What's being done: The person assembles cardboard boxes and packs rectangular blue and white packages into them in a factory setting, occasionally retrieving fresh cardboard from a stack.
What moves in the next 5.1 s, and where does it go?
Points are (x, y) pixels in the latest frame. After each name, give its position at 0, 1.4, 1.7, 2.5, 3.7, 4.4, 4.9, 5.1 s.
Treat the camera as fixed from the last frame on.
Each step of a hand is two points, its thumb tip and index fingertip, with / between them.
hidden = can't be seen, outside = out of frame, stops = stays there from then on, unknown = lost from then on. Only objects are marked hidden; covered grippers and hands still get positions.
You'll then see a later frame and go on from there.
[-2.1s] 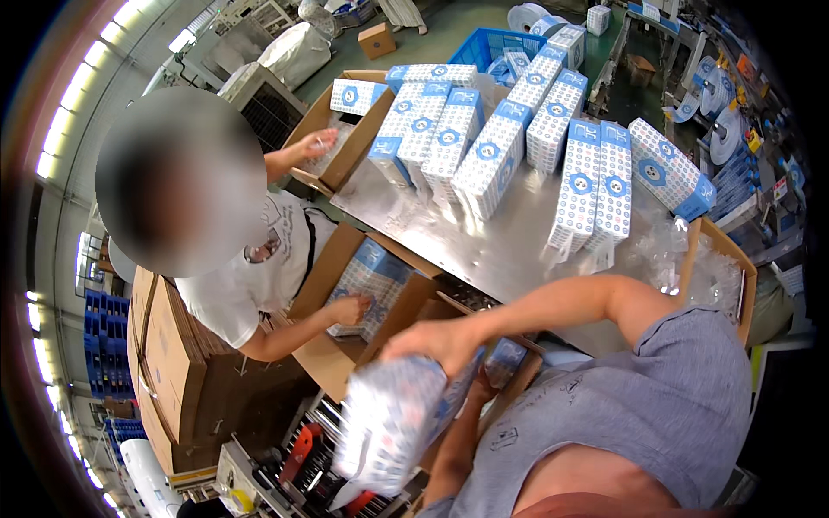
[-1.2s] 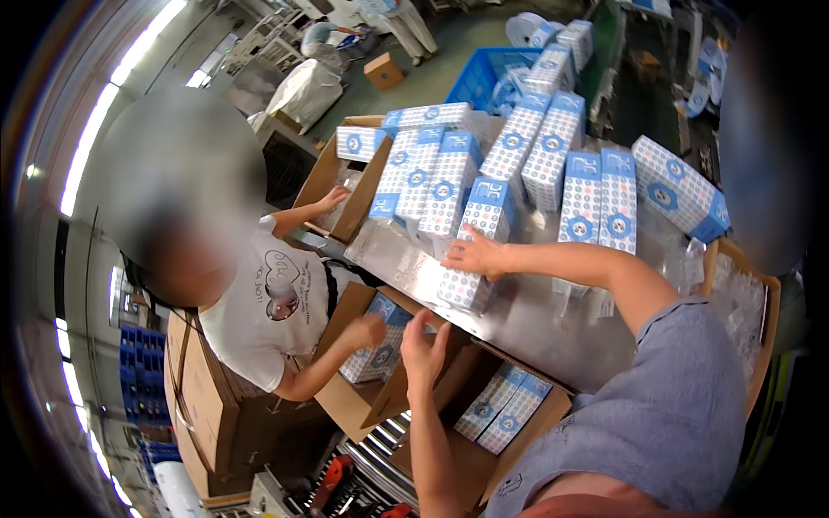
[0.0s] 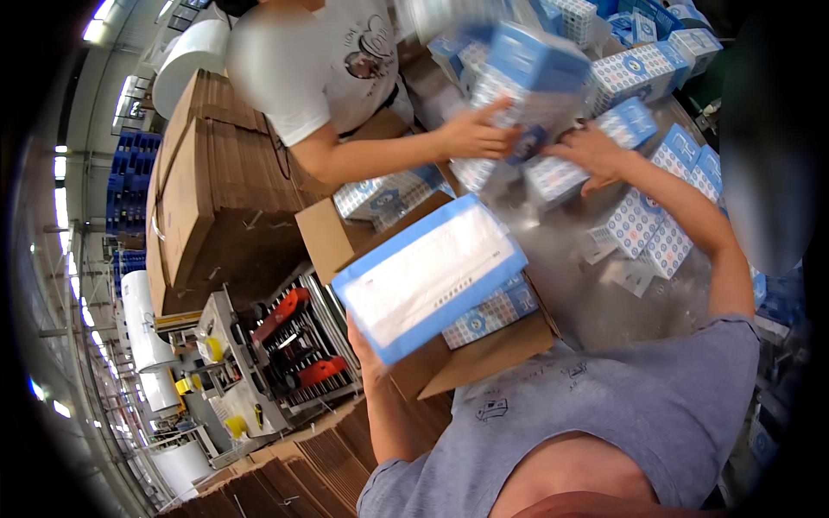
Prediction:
blue and white package: (427, 276) (481, 331) stops
blue and white package: (589, 153) (467, 273) (467, 274) (467, 274) (467, 274) (467, 274) hidden hidden
blue and white package: (635, 75) (635, 75) (635, 75) (635, 75) (582, 141) (466, 122) (437, 267) (444, 293)
blue and white package: (693, 52) (693, 52) (693, 52) (693, 52) (693, 52) (617, 97) (529, 164) (506, 145)
left hand: (411, 328)/(372, 294) (461, 307)/(460, 292) (458, 276)/(461, 271) (619, 324)/(623, 321) (526, 169)/(520, 119) (409, 193)/(361, 137) (419, 316)/(385, 277) (437, 310)/(432, 278)
right hand: (591, 181)/(547, 148) (435, 291)/(441, 291) (634, 313)/(635, 307) (637, 334)/(642, 330) (637, 304)/(637, 302) (616, 116)/(591, 70) (539, 168)/(516, 110) (538, 143)/(532, 81)

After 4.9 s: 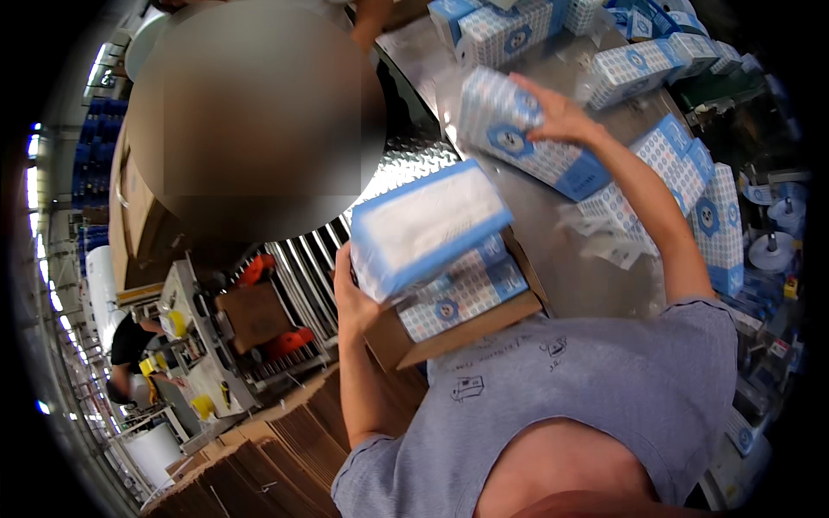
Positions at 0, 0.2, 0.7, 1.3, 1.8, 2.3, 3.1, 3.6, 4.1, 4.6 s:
brown cardboard box: (451, 298) (451, 298) (451, 298) (435, 274) (432, 274) (401, 299) (232, 318) (233, 352) stops
blue and white package: (430, 227) (429, 258) (464, 297) (461, 303) hidden hidden hidden hidden hidden hidden
blue and white package: (525, 129) (513, 102) (423, 240) (419, 241) hidden hidden hidden hidden hidden hidden
left hand: (404, 283)/(366, 240) (416, 279)/(411, 244) (422, 309)/(419, 277) (462, 281)/(463, 250) (440, 339)/(419, 301) (366, 285)/(359, 268) (262, 300)/(246, 291) (269, 306)/(269, 300) outside unknown
right hand: (531, 135)/(514, 75) (545, 105)/(540, 47) (428, 246)/(396, 238) (459, 241)/(443, 224) (492, 248)/(480, 240) (489, 263)/(492, 244) (290, 272)/(293, 254) (285, 294)/(287, 286) (357, 345)/(353, 341) (367, 388)/(363, 386)

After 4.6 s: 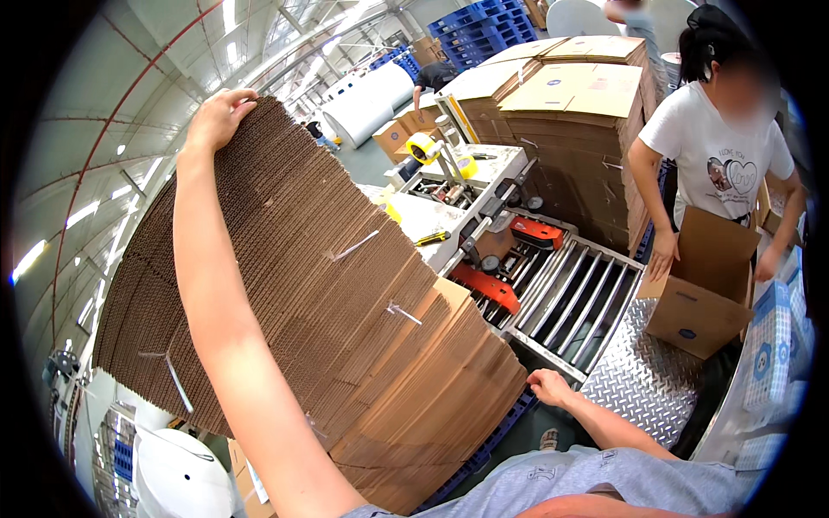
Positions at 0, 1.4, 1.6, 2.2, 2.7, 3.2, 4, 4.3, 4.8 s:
brown cardboard box: hidden (670, 348) (676, 345) (682, 338) (692, 384) (707, 367) (667, 340) (644, 326) (686, 388)
left hand: (247, 103)/(253, 92) (635, 291)/(633, 269) (649, 296)/(630, 296) (597, 278)/(592, 265) (668, 434)/(669, 427) (667, 445)/(688, 420) (622, 318)/(639, 298) (551, 288)/(566, 298) (639, 345)/(641, 339)
right hand: (533, 387)/(530, 383) (717, 376)/(725, 364) (727, 358)/(727, 322) (723, 403)/(736, 401) (697, 425)/(709, 389) (723, 384)/(731, 357) (744, 369)/(737, 365) (678, 383)/(676, 378) (660, 379)/(659, 394)

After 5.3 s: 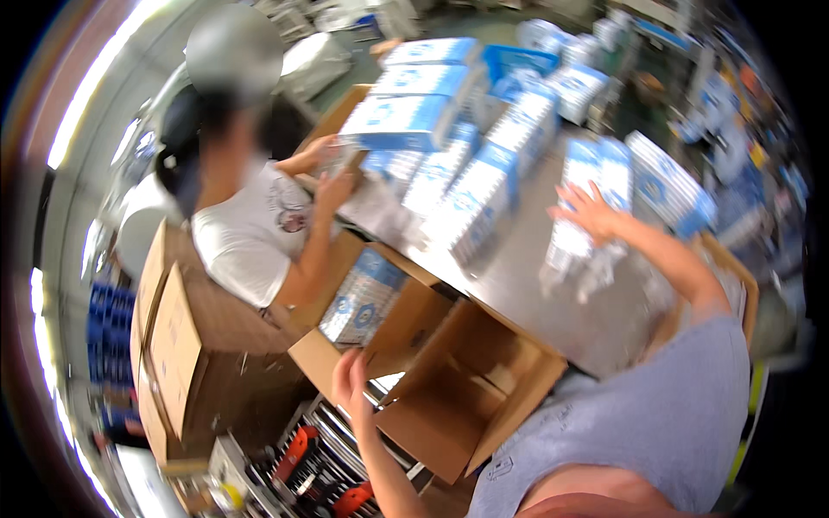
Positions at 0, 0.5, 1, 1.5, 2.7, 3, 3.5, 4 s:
blue and white package: (574, 205) (544, 251) (518, 248) (444, 230) (472, 370) (472, 370) (472, 370) hidden
blue and white package: (473, 205) (453, 214) (471, 165) (456, 403) (495, 388) (495, 388) (495, 388) hidden
blue and white package: (576, 91) (576, 91) (576, 91) (576, 91) (547, 155) (543, 172) (519, 204) (468, 276)
blue and white package: hidden hidden (569, 88) (569, 88) (569, 88) (569, 88) (569, 88) (475, 195)
left hand: (360, 361)/(357, 353) (498, 210)/(462, 180) (428, 250)/(366, 199) (480, 396)/(459, 370) (527, 193)/(513, 183) (506, 188)/(488, 204) (525, 246)/(484, 201) (457, 343)/(418, 293)
right hand: (596, 248)/(553, 213) (558, 279)/(516, 248) (523, 269)/(490, 246) (486, 245)/(472, 235) (525, 194)/(559, 199) (522, 213)/(548, 201) (536, 168)/(532, 161) (473, 224)/(438, 186)

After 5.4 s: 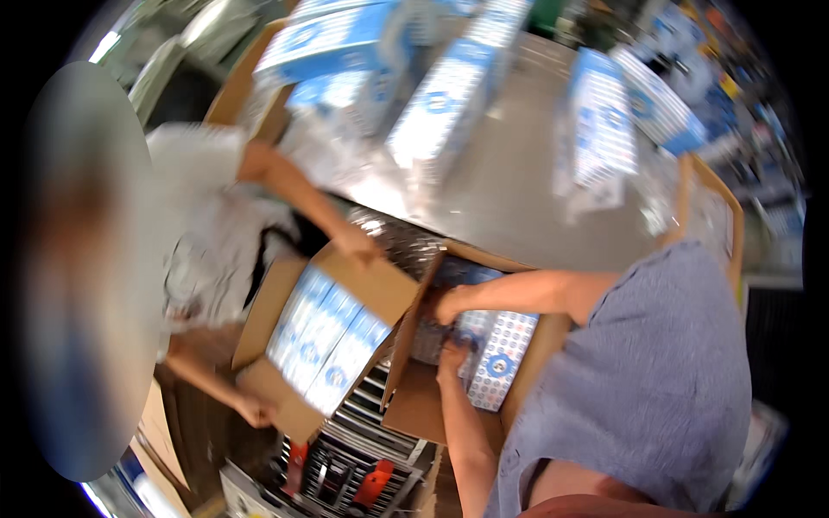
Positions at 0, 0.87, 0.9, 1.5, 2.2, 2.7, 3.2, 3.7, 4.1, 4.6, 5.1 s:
blue and white package: (440, 106) (440, 106) (440, 106) (440, 106) (440, 106) (432, 131) (391, 184) (452, 355) (507, 340) (507, 347) (507, 347)
blue and white package: (499, 23) (499, 23) (499, 23) (499, 23) (499, 23) (499, 23) (457, 93) (449, 136) (392, 382) (434, 325) (434, 325)
clear plastic hooks: hidden (653, 174) (649, 174) (631, 161) (495, 300) hidden hidden hidden hidden hidden hidden
left hand: (468, 339)/(449, 331) (619, 211)/(624, 199) (616, 213)/(622, 205) (603, 213)/(607, 207) (423, 330)/(422, 326) (440, 155)/(392, 114) (358, 262)/(305, 239) (461, 371)/(411, 359) (493, 361)/(457, 330) (434, 446)/(422, 439) (487, 337)/(468, 313)
right hand: (435, 326)/(426, 322) (648, 170)/(643, 162) (651, 168)/(645, 161) (631, 149)/(634, 145) (503, 287)/(485, 276) (661, 200)/(654, 188) (476, 88)/(433, 71) (471, 109)/(451, 120) (473, 331)/(394, 297) (451, 235)/(437, 227) (397, 309)/(367, 310)

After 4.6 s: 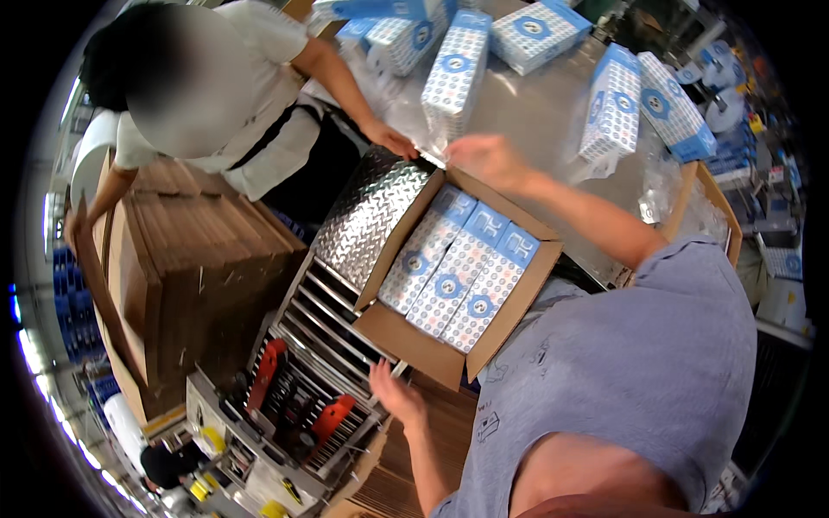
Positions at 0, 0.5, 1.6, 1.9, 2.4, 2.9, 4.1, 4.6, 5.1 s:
brown cardboard box: (456, 275) (466, 262) (373, 355) (289, 389) (268, 414) (272, 472) hidden hidden hidden
left hand: (397, 375)/(387, 362) (473, 277)/(459, 248) (343, 336)/(338, 323) (291, 370)/(271, 369) (279, 387)/(266, 390) (313, 505)/(307, 501) unknown
right hand: (457, 161)/(447, 153) (393, 213)/(366, 203) (456, 281)/(458, 259) (333, 326)/(335, 301) (285, 363)/(278, 340) (430, 321)/(437, 314) (448, 363)/(445, 364) outside/(130, 501) (450, 253)/(439, 238)

